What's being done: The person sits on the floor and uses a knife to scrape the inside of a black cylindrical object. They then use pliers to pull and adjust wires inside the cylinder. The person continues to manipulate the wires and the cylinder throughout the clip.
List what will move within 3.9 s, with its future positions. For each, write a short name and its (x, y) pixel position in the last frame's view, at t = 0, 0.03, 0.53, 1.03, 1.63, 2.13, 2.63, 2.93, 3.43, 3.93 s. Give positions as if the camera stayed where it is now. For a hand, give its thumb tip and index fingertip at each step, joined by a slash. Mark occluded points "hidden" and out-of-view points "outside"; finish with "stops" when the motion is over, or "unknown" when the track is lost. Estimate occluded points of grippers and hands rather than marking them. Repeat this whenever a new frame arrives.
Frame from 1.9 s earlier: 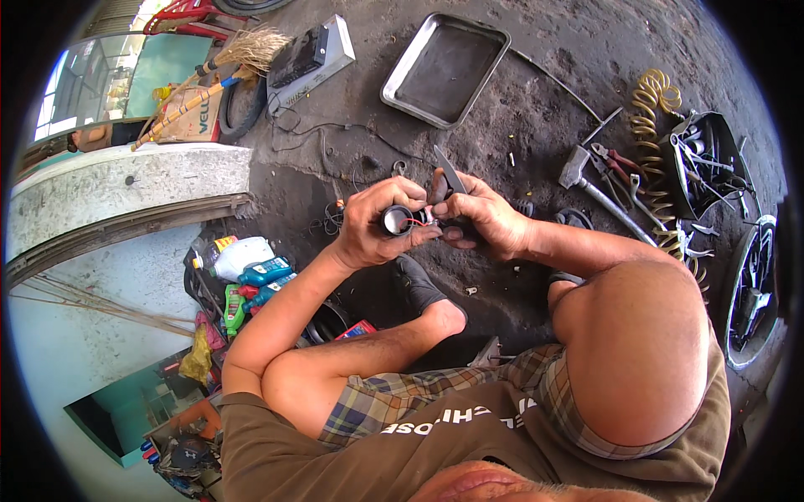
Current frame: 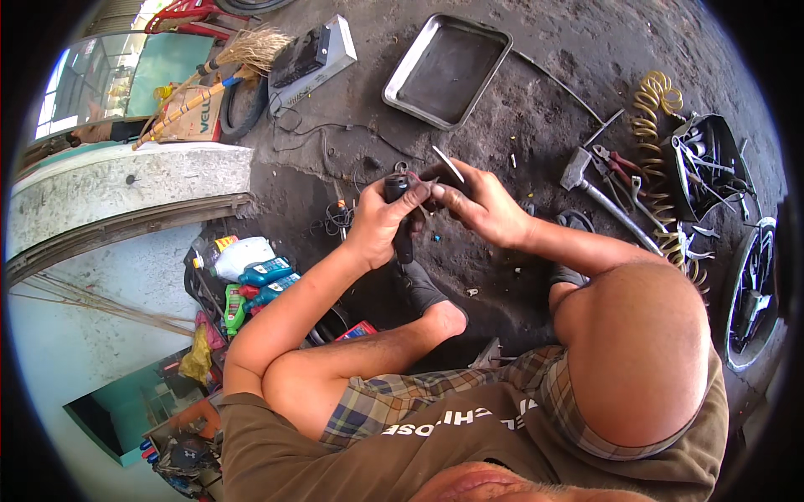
black cylindrical housing with wires: (401, 220) (401, 220) (390, 202) (367, 172) (369, 161) (373, 152) (381, 128) (384, 138) stops
knife with narrow metal blade: (456, 173) (458, 171) (473, 161) (465, 174) (429, 190) (440, 190) (457, 178) (463, 188) stops
left hand: (426, 189)/(421, 194) (419, 183)/(424, 192) (378, 160)/(412, 162) (338, 158)/(371, 153) (334, 151)/(366, 149) (342, 103)/(364, 114) (308, 112)/(369, 94) (309, 122)/(374, 100) (326, 117)/(375, 103) (309, 117)/(373, 80)
right hand: (434, 200)/(441, 192) (434, 195)/(442, 193) (454, 162)/(455, 166) (449, 189)/(453, 182) (435, 202)/(408, 168) (431, 192)/(418, 167) (453, 188)/(432, 146) (456, 196)/(437, 154) (457, 186)/(441, 151) (462, 197)/(446, 161)

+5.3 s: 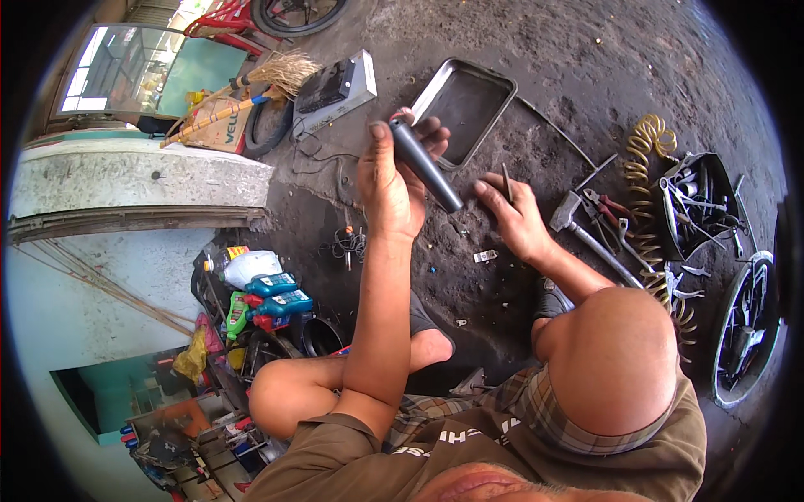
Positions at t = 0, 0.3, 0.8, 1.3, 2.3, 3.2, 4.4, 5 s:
black cylindrical housing with wires: (425, 166) (471, 183) (474, 190) (469, 211) (454, 211) (464, 230) (474, 239) (479, 185)
knife with narrow metal blade: (507, 188) hidden hidden hidden hidden (526, 212) stops
left hand: (373, 124)/(412, 120) (404, 128)/(465, 131) (437, 144)/(470, 140) (466, 151)/(481, 161) (413, 156)/(439, 175) (438, 207)/(451, 198) (463, 239)/(463, 238) (456, 180)/(466, 180)
right hand: (473, 193)/(477, 202) (484, 181)/(460, 214) (483, 193)/(474, 232) (455, 227)/(463, 236) (471, 221)/(487, 195) (460, 248)/(474, 252) (485, 249)/(492, 245) (461, 203)/(467, 210)

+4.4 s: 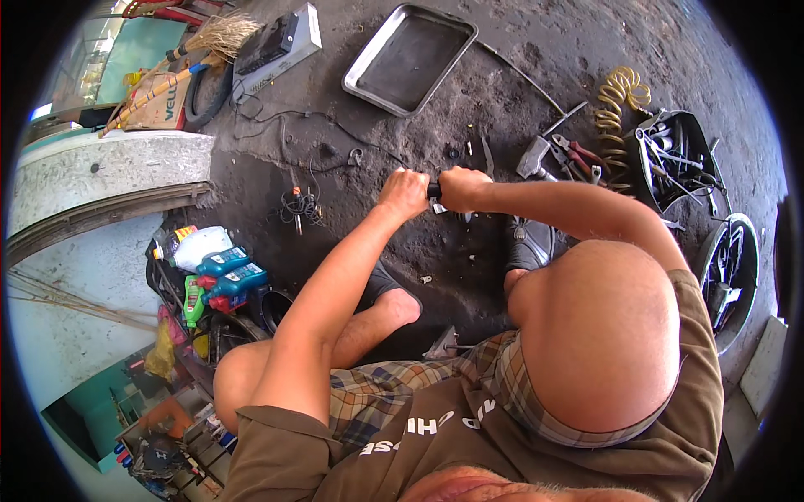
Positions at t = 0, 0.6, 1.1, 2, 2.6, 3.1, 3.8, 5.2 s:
black cylindrical housing with wires: (433, 190) (440, 129) (390, 131) (290, 203) (265, 198) (255, 219) (248, 221) (239, 188)
red-handled pliers: (577, 152) (577, 152) (577, 152) (579, 144) (339, 271) (337, 210) (314, 258) (308, 242)
left hand: (422, 190)/(421, 189) (414, 123)/(425, 125) (404, 154)/(406, 118) (283, 175)/(317, 183) (284, 220)/(259, 175) (270, 235)/(246, 203) (252, 229)/(230, 208) (170, 137)/(187, 174)
right hand: (447, 201)/(454, 196) (421, 149)/(427, 157) (469, 171)/(477, 146) (573, 144)/(579, 140) (468, 227)/(440, 156) (448, 187)/(398, 132) (415, 234)/(391, 205) (364, 239)/(368, 220)

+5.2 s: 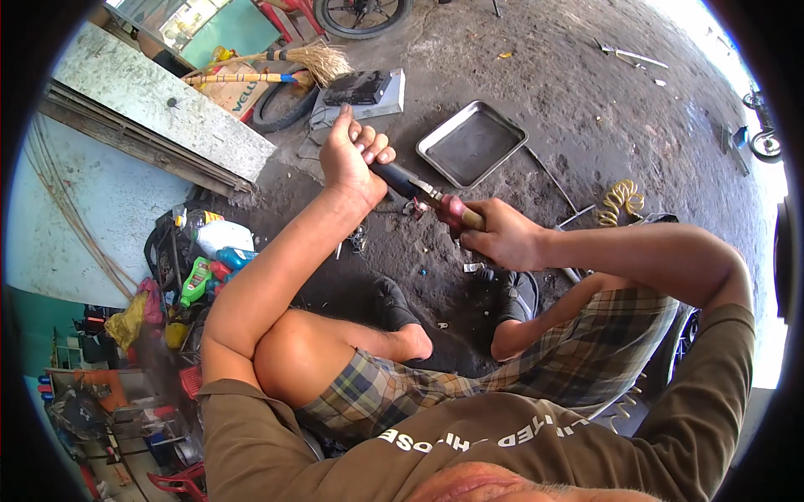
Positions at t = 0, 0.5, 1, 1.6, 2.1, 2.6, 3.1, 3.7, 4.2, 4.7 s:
black cylindrical housing with wires: (383, 169) (372, 159) (373, 159) (389, 144) (422, 136) (445, 157) (451, 160) (452, 161) (450, 165) (444, 129)
red-handled pliers: (455, 212) (446, 202) (445, 204) (464, 192) (484, 183) (500, 190) (507, 191) (505, 205) (509, 206) (517, 189)
left hand: (348, 104)/(350, 136) (342, 91)/(338, 122) (348, 95)/(344, 120) (362, 80)/(360, 112) (393, 62)/(390, 103) (415, 99)/(412, 126) (422, 113)/(423, 136) (419, 109)/(419, 138) (402, 111)/(421, 139) (368, 98)/(432, 70)
right hand: (462, 238)/(460, 232) (456, 228)/(454, 222) (458, 234)/(457, 215) (469, 222)/(471, 208) (481, 213)/(486, 214) (502, 206)/(504, 199) (513, 203)/(519, 194) (510, 231)/(510, 221) (514, 237)/(506, 229) (529, 209)/(497, 228)

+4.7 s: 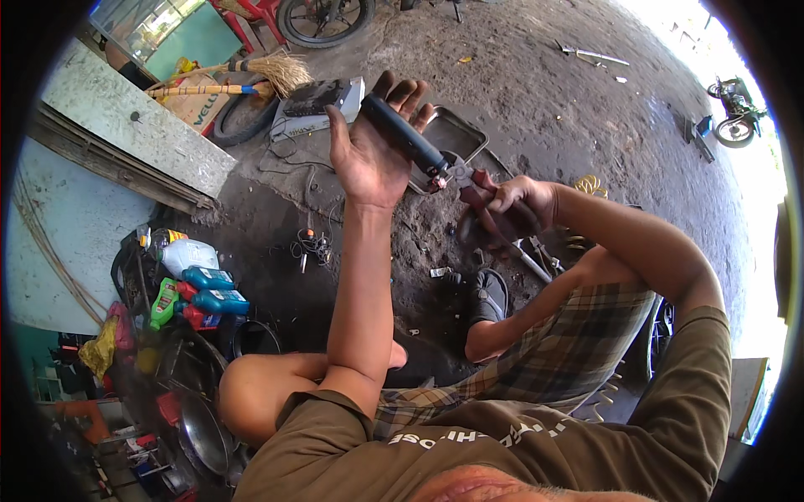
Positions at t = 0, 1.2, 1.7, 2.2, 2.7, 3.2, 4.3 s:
black cylindrical housing with wires: (403, 134) (406, 133) (391, 133) (342, 147) (334, 146) (330, 150) (328, 152)
red-handled pliers: (480, 191) (478, 193) (467, 188) (448, 183) (448, 189) (446, 187) (415, 195)
left hand: (326, 106)/(391, 74) (356, 102)/(381, 68) (337, 107)/(361, 71) (311, 133)/(323, 121) (314, 127)/(324, 115) (303, 131)/(321, 118) (273, 137)/(300, 127)
right hand: (493, 209)/(461, 231) (484, 193)/(468, 204) (470, 196)/(455, 198) (456, 181)/(449, 196) (454, 187)/(447, 198) (448, 188)/(442, 197) (433, 221)/(414, 185)

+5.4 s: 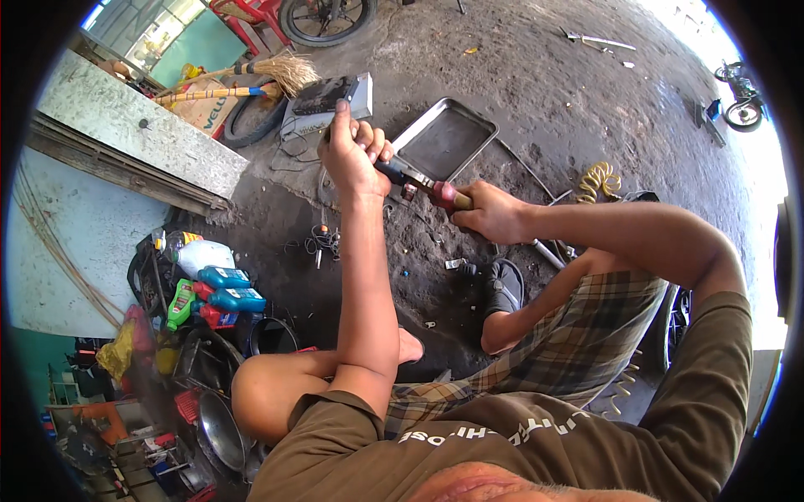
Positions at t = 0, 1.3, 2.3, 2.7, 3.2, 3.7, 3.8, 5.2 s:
black cylindrical housing with wires: (374, 159) (376, 166) (377, 163) (384, 167) (429, 168) (369, 161) stops
red-handled pliers: (445, 196) (450, 195) (446, 195) (447, 203) (464, 216) (471, 185) (470, 185) (440, 216)
left hand: (338, 101)/(349, 134) (339, 117)/(346, 143) (336, 111)/(350, 141) (342, 106)/(353, 139) (445, 148)/(432, 171) (333, 119)/(341, 140) (339, 120)/(345, 139) (312, 119)/(334, 140)
right hand: (455, 218)/(457, 216) (459, 224)/(461, 222) (458, 223)/(456, 220) (460, 227)/(459, 221) (478, 237)/(481, 242) (486, 212)/(483, 202) (487, 208)/(485, 201) (452, 243)/(446, 241)

